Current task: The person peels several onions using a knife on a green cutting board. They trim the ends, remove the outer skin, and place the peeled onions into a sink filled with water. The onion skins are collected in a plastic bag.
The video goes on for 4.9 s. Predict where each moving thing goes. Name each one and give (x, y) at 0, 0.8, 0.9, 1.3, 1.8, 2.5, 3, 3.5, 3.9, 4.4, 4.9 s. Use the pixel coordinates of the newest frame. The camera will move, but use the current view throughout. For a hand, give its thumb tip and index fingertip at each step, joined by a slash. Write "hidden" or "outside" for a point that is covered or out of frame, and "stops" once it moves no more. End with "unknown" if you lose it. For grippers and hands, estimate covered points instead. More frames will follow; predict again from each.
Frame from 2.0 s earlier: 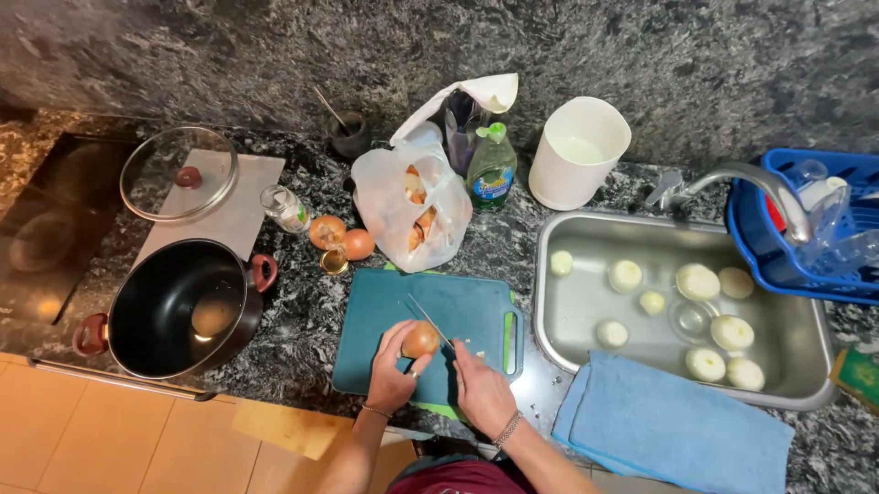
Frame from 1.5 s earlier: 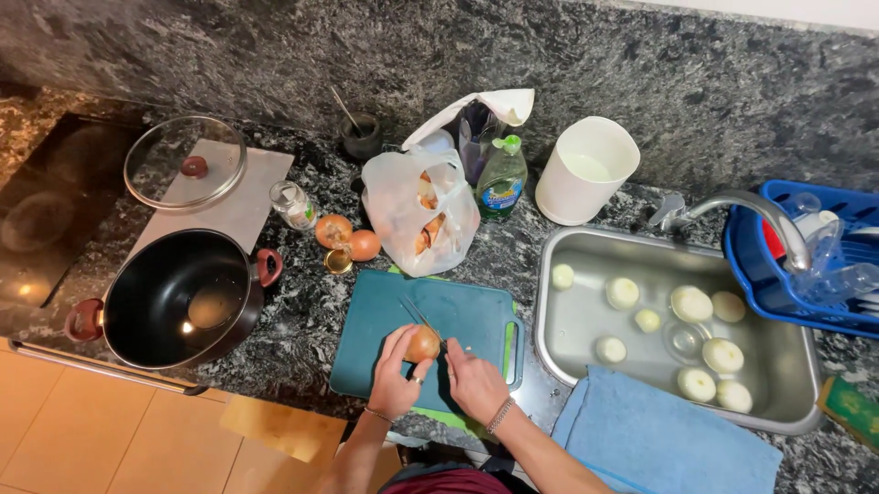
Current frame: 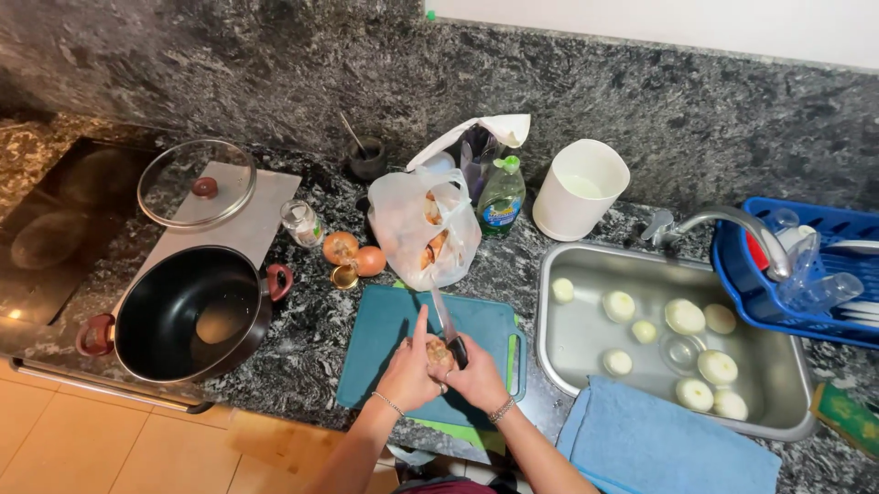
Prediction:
black-handled kitchen knife: (448, 327) (454, 346) (447, 349) (445, 355) (431, 342) (440, 367) (470, 342) (467, 369) (470, 365) (474, 359) (479, 388)
onion: (437, 357) (424, 355) (426, 353) (425, 351) (425, 353) (428, 360) (420, 339) (443, 376) (449, 379) (459, 380) (464, 358)
left hand: (439, 384)/(425, 306) (431, 369)/(416, 338) (430, 366)/(418, 338) (431, 366)/(417, 337) (429, 366)/(416, 337) (443, 377)/(425, 341) (436, 362)/(427, 321) (457, 404)/(456, 370) (465, 399)/(457, 372) (470, 395)/(465, 358) (476, 385)/(459, 338)
right hand: (430, 370)/(443, 338) (470, 378)/(465, 359) (466, 389)/(459, 363) (456, 386)/(462, 373) (443, 366)/(453, 368) (450, 382)/(456, 384) (479, 368)/(475, 359) (486, 391)/(491, 398) (483, 390)/(492, 405) (482, 387)/(482, 402) (493, 372)/(485, 349)

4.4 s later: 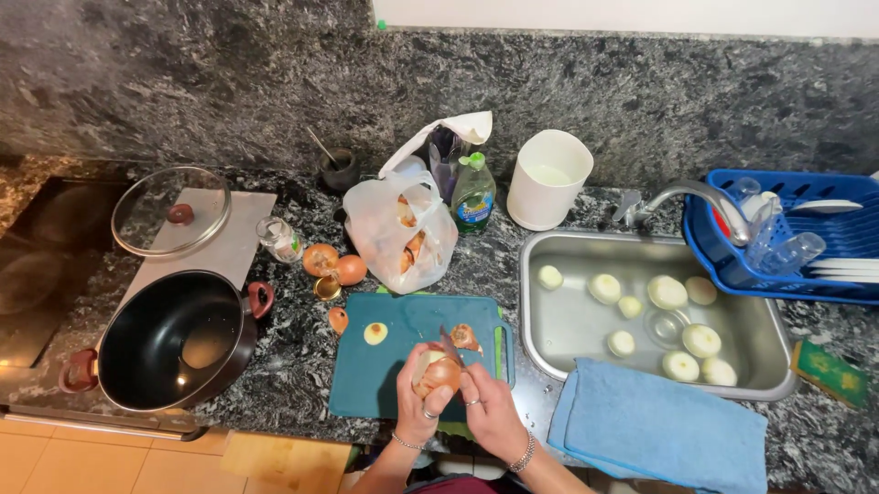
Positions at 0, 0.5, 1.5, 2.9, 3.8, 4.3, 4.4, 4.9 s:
black-handled kitchen knife: (453, 353) (465, 381) hidden hidden hidden hidden (454, 364) (454, 364)
onion: (438, 373) (443, 352) (471, 352) (473, 353) (476, 355) (474, 351) (478, 346) (484, 343)
brown onion skins: hidden hidden hidden hidden (436, 357) (425, 349) (407, 339) (380, 333)
left hand: (449, 386)/(444, 352) (456, 377)/(436, 333) (446, 370)/(445, 371) (448, 361)/(440, 359) (425, 347)/(427, 353) (402, 344)/(401, 345) (379, 340)/(379, 340) (353, 345)/(354, 345)
right hand: (463, 378)/(466, 394) (477, 365)/(468, 342) (451, 367)/(472, 323) (470, 375)/(473, 335) (485, 350)/(463, 338) (476, 354)/(462, 337) (485, 347)/(469, 331) (510, 329)/(478, 319)

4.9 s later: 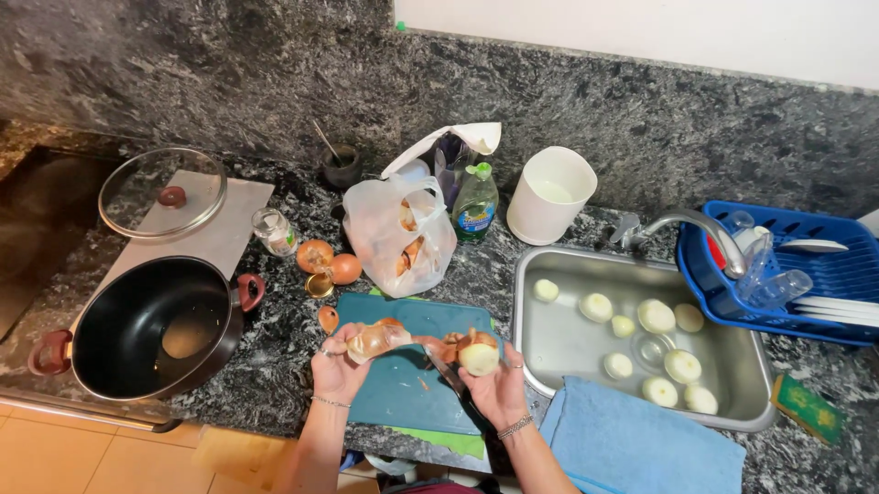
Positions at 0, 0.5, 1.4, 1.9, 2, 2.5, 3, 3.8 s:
onion: (478, 355) (465, 361) (465, 365) (467, 371) (473, 372) (458, 350) (464, 349) (465, 359)
brown onion skins: (378, 339) (366, 311) (402, 313) stops
left hand: (346, 347)/(347, 347) (329, 309)/(335, 309) (448, 360)/(451, 356) (407, 325)/(413, 334) (377, 321)/(383, 325) (444, 355)/(443, 361) (436, 363)/(439, 365) (419, 341)/(417, 340)
right hand: (505, 344)/(473, 331) (476, 344)/(449, 343) (468, 347)/(451, 359) (471, 367)/(440, 364) (480, 365)/(447, 360) (463, 348)/(457, 348) (465, 351)/(464, 350) (471, 359)/(449, 342)

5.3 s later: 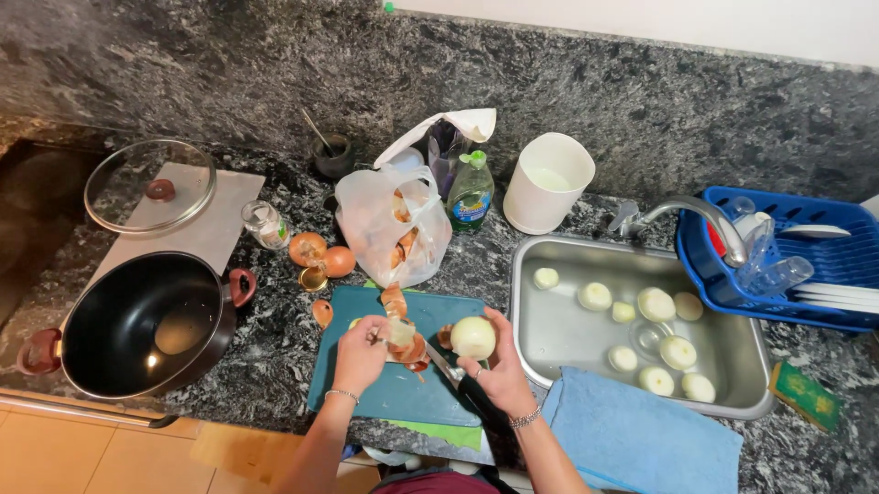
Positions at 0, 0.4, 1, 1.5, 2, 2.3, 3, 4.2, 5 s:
black-handled kitchen knife: (453, 375) (453, 375) (453, 375) (453, 375) (453, 375) (453, 375) (453, 375) (443, 369) (416, 346)
onion: (472, 338) (460, 337) (561, 323) (529, 287) stops
onion: (338, 261) (338, 261) (338, 261) (338, 261) (338, 261) (338, 261) (338, 261) (360, 330) (396, 355)
brown onion skins: (400, 327) (400, 327) (400, 327) (366, 310) (365, 321) (393, 307) (372, 193) (401, 232) (401, 232)
left hand: (384, 328)/(391, 332) (445, 350)/(444, 336) (342, 310)/(331, 292) (369, 318)/(365, 289) (380, 326)/(385, 317) (405, 255)/(395, 219) (326, 228)/(333, 226) (370, 346)/(357, 318) (405, 367)/(392, 339)
right hand: (459, 361)/(486, 312) (448, 356)/(466, 316) (547, 334)/(573, 315) (396, 387)/(426, 305) (386, 344)/(370, 309) (396, 321)/(401, 308) (366, 198)/(394, 186) (460, 394)/(458, 370) (426, 377)/(434, 386)

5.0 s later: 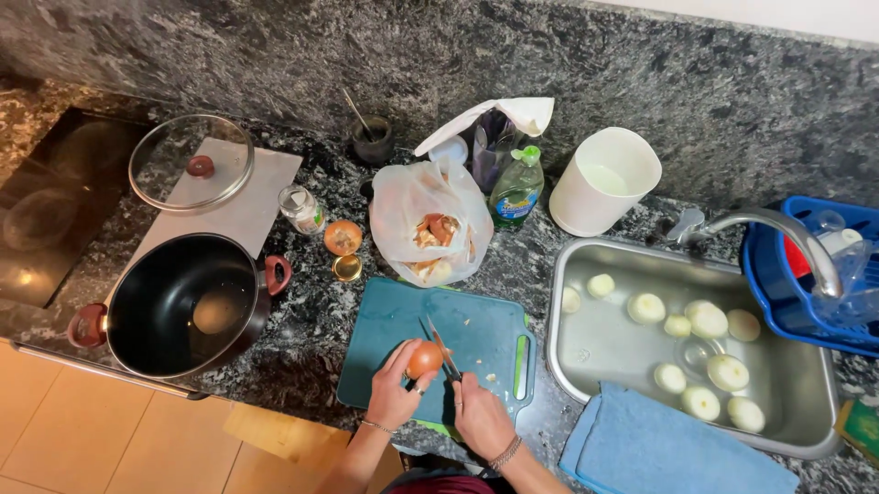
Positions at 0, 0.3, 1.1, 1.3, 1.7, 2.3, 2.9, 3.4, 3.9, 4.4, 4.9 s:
black-handled kitchen knife: (446, 355) (435, 349) (455, 398) (465, 386) (445, 366) (433, 365) (435, 375) (444, 397) (443, 416) (476, 407) (520, 447)
onion: (424, 360) (425, 360) (417, 351) (411, 347) (415, 365) (414, 364) (418, 366) (388, 333) (429, 391) (446, 389) (457, 374)
left hand: (433, 373)/(421, 342) (432, 373)/(422, 344) (432, 373)/(416, 332) (427, 363)/(406, 327) (423, 384)/(411, 348) (422, 383)/(410, 347) (424, 385)/(414, 351) (391, 344)/(370, 311) (439, 417)/(440, 353) (453, 391)/(442, 345) (465, 396)/(451, 358)
right hand: (454, 386)/(462, 395) (449, 374)/(456, 385) (463, 407)/(473, 412) (473, 392)/(479, 403) (449, 386)/(461, 394) (446, 389)/(458, 396) (437, 377)/(446, 382) (456, 400)/(465, 408) (476, 405)/(483, 409) (471, 401)/(471, 417) (495, 383)/(498, 363)

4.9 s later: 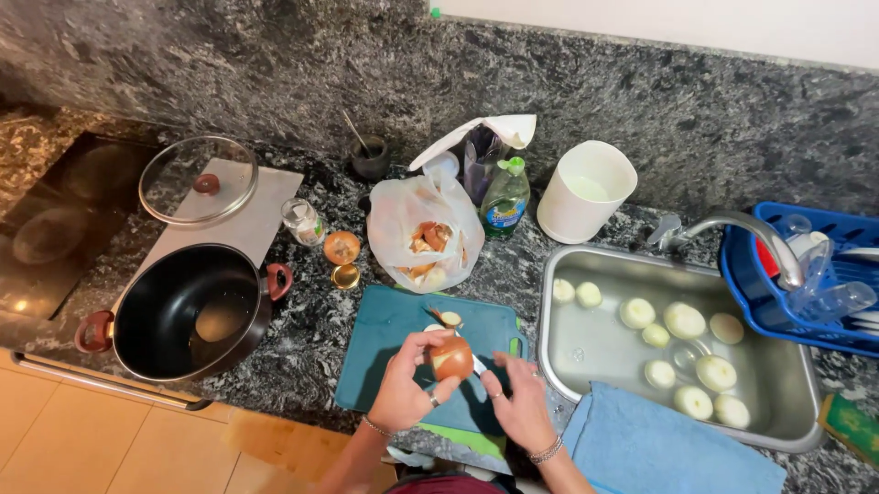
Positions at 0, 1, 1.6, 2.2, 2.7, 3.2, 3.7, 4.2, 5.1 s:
onion: (450, 358) (480, 367) (469, 378) (472, 376) (473, 378) (466, 367) (477, 369) (488, 359) (488, 324)
left hand: (458, 379)/(445, 344) (449, 376)/(450, 373) (440, 375)/(442, 377) (455, 378)/(452, 376) (445, 376)/(445, 373) (437, 369)/(440, 369) (441, 369)/(448, 372) (423, 338)/(425, 347) (473, 337)/(473, 313)
right hand: (488, 375)/(491, 358) (465, 395)/(483, 339) (457, 389)/(457, 364) (462, 389)/(462, 362) (458, 404)/(463, 363) (477, 368)/(463, 340) (478, 369)/(464, 346) (498, 366)/(472, 334) (484, 345)/(494, 304)

